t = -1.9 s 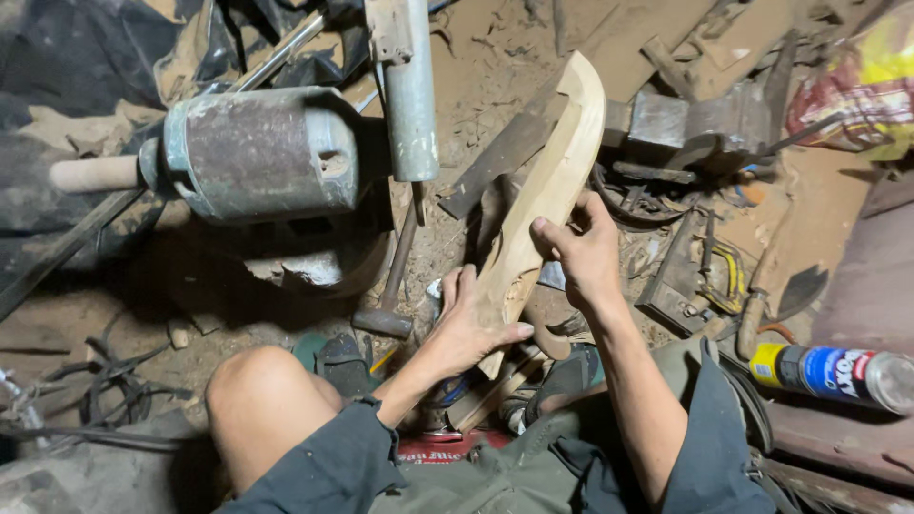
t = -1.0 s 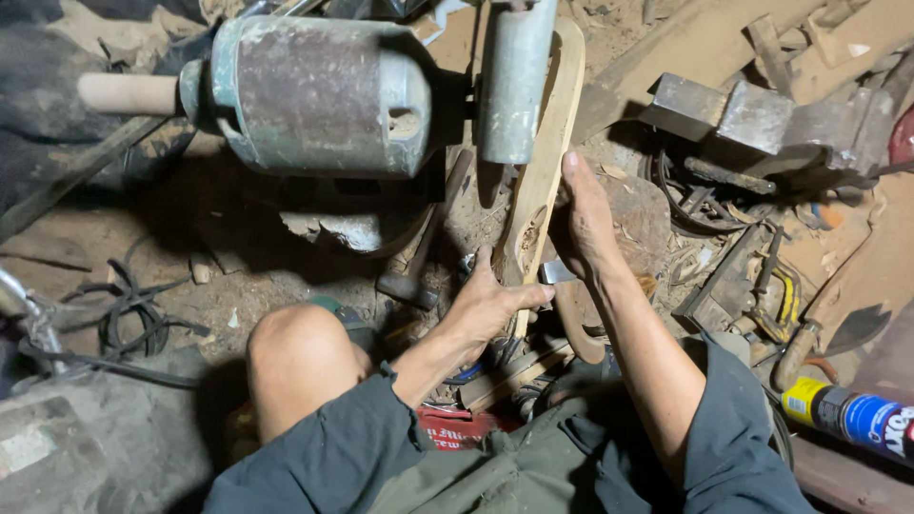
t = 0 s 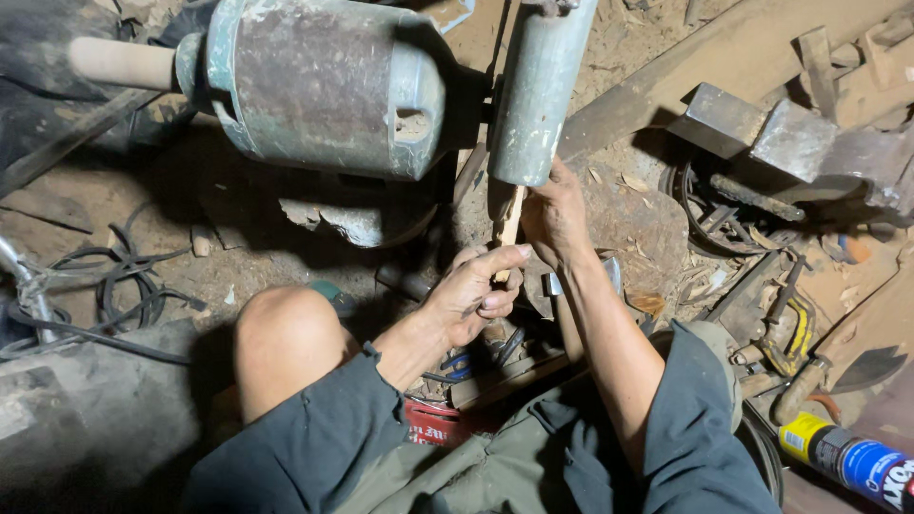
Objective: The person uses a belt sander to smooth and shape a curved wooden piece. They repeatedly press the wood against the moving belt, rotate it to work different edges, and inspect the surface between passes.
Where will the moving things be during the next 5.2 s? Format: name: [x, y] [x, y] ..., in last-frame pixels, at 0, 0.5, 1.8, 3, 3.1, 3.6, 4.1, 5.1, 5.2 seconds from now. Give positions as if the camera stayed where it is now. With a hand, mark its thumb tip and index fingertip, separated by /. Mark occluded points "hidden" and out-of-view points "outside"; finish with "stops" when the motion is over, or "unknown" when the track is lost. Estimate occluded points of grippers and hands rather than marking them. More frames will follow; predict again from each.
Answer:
curved wooden piece: [514, 197] [511, 198] [522, 193] [510, 205] [507, 206] [505, 214] [528, 194] [508, 211] [505, 210]
left hand: [523, 250]/[517, 266] [519, 247]/[518, 261] [509, 316]/[498, 302] [518, 269]/[510, 249] [518, 270]/[509, 256] [510, 286]/[500, 275] [526, 267]/[516, 234] [520, 265]/[513, 263] [515, 283]/[505, 270]
right hand: [524, 171]/[519, 147] [525, 166]/[518, 148] [543, 201]/[527, 169] [530, 156]/[525, 126] [527, 158]/[522, 130] [517, 181]/[516, 162] [558, 165]/[544, 127] [521, 184]/[521, 153] [517, 193]/[516, 158]

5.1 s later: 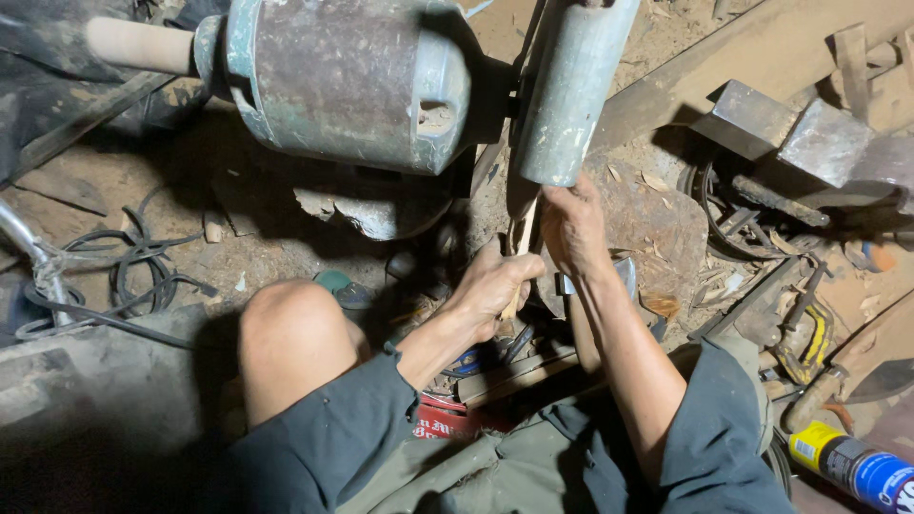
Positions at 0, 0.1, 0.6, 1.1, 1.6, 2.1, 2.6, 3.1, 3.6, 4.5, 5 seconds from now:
curved wooden piece: [528, 211] [525, 209] [559, 194] [532, 211] [520, 220] [546, 206] [530, 218] [512, 233] [504, 245] [534, 216] [512, 236]
left hand: [539, 267]/[531, 265] [532, 285]/[521, 271] [541, 279]/[501, 226] [532, 274]/[527, 252] [520, 289]/[495, 255] [517, 302]/[484, 258] [525, 280]/[518, 263] [506, 306]/[500, 302] [491, 334]/[480, 321] [525, 284]/[506, 246] [511, 295]/[480, 258]
right hand: [544, 184]/[544, 152] [540, 194]/[539, 157] [586, 181]/[581, 132] [549, 175]/[553, 142] [541, 186]/[543, 158] [570, 196]/[563, 150] [554, 183]/[559, 157] [531, 206]/[537, 167] [514, 241]/[528, 192] [556, 180]/[563, 133] [534, 195]/[544, 161]

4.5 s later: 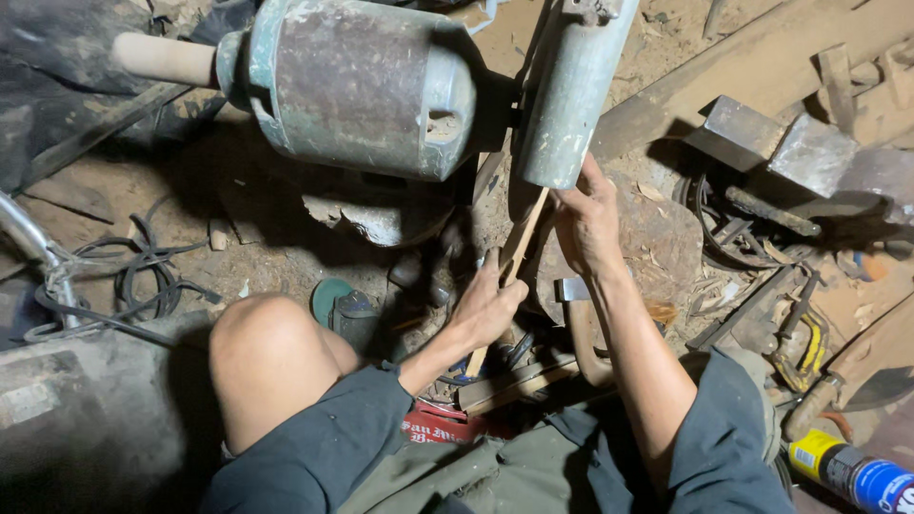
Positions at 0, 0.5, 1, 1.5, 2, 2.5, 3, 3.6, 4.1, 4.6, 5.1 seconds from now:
curved wooden piece: [531, 217] [510, 237] [503, 248] [519, 255] [524, 234] [506, 253] [497, 266] [525, 240] [507, 253] [500, 271] [515, 280]
left hand: [522, 285]/[504, 248] [509, 296]/[478, 259] [497, 315]/[491, 303] [497, 340]/[465, 292] [524, 284]/[493, 245] [513, 288]/[503, 280] [499, 319]/[483, 295] [523, 291]/[518, 274] [517, 286]/[498, 274] [506, 309]/[485, 286] [514, 332]/[480, 281]
right hand: [553, 182]/[559, 137] [531, 196]/[541, 163] [516, 222]/[532, 180] [557, 234]/[548, 202] [554, 186]/[551, 156] [534, 195]/[531, 179] [514, 222]/[523, 183] [561, 189]/[564, 151] [535, 192]/[533, 180] [523, 216]/[526, 184] [574, 230]/[571, 191]

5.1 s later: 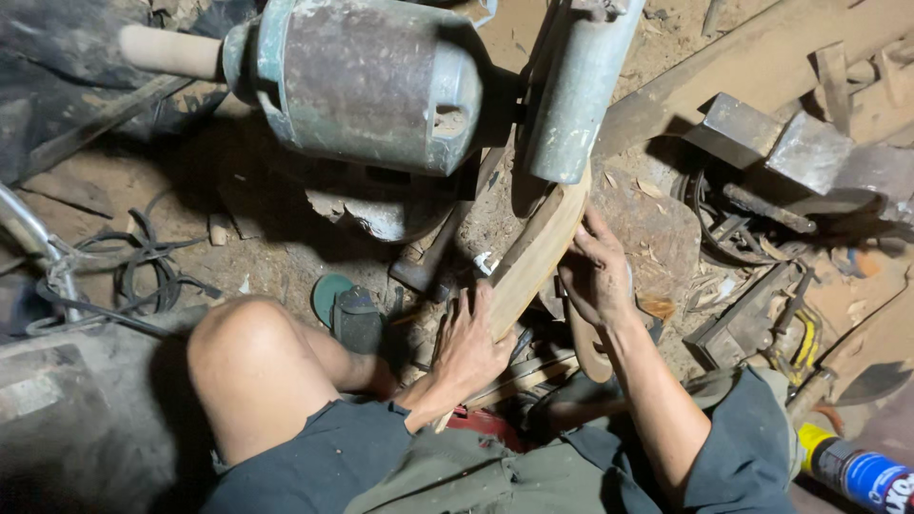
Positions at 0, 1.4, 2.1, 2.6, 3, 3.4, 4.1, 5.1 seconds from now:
curved wooden piece: [517, 278] [498, 280] [522, 245] [509, 256] [505, 267] [509, 283] [516, 249] [501, 272]
left hand: [516, 331]/[482, 280] [501, 322]/[494, 305] [527, 274]/[500, 235] [518, 266]/[507, 254] [512, 284]/[500, 275] [510, 307]/[492, 278] [528, 254]/[515, 234] [509, 291]/[485, 276]
right hand: [576, 229]/[572, 191] [519, 230]/[521, 197] [562, 191]/[568, 148] [534, 196]/[542, 155] [525, 215]/[539, 175] [533, 240]/[546, 189] [546, 186]/[550, 140] [520, 224]/[528, 193]

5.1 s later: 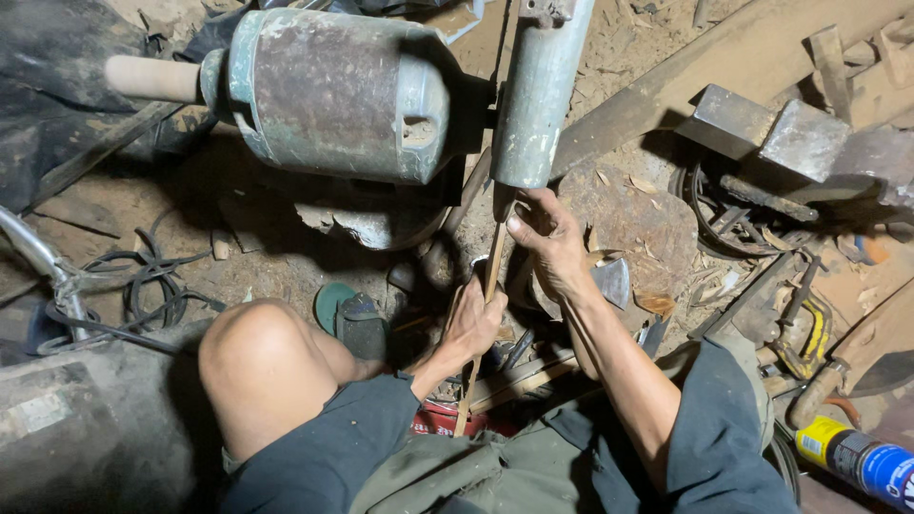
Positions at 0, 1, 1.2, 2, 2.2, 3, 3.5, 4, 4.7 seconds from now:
curved wooden piece: [493, 274] [500, 258] [498, 266] [494, 287] [497, 289] [500, 289] [504, 277] [497, 293] [517, 282]
left hand: [502, 292]/[480, 278] [510, 279]/[500, 274] [507, 289]/[498, 282] [502, 323]/[496, 327] [504, 327]/[499, 325] [511, 323]/[507, 318] [516, 296]/[506, 288] [504, 321]/[499, 318] [517, 323]/[490, 261]
right hand: [506, 226]/[514, 195] [515, 203]/[523, 166] [512, 218]/[518, 184] [506, 256]/[513, 214] [508, 264]/[515, 222] [510, 244]/[518, 203] [512, 215]/[516, 180] [508, 245]/[514, 208] [575, 248]/[565, 199]

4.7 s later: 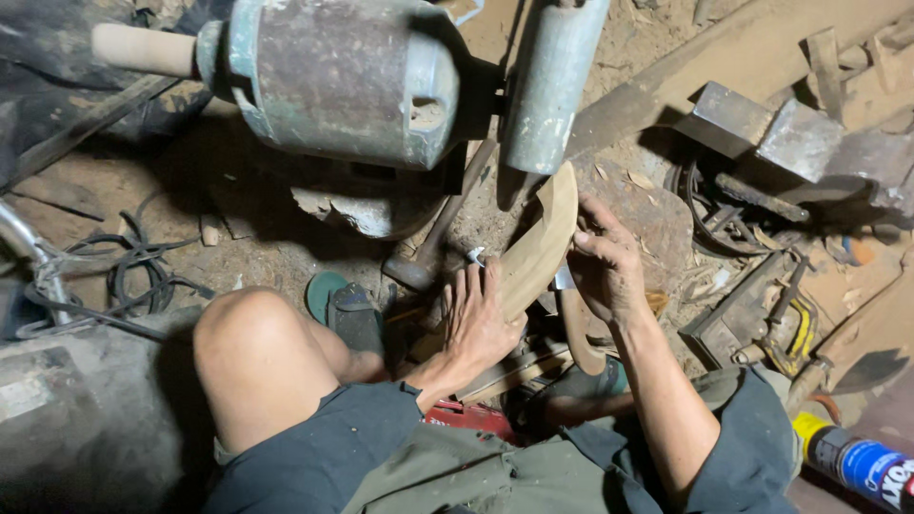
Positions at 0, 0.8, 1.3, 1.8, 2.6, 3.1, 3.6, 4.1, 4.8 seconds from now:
curved wooden piece: [520, 274] [514, 294] [514, 292] [505, 278] [501, 274] [499, 274] [497, 275] [502, 276] [502, 259]
left hand: [519, 316]/[493, 253] [507, 305]/[514, 269] [502, 297]/[508, 270] [517, 315]/[512, 273] [511, 317]/[496, 314] [509, 315]/[501, 288] [510, 326]/[502, 301] [510, 318]/[503, 287] [513, 293]/[503, 281]
right hand: [581, 239]/[569, 191] [523, 314]/[530, 258] [526, 315]/[537, 265] [518, 247]/[517, 212] [513, 224]/[516, 194] [514, 210]/[513, 188] [508, 228]/[508, 198] [519, 196]/[520, 185] [524, 167]/[525, 153]

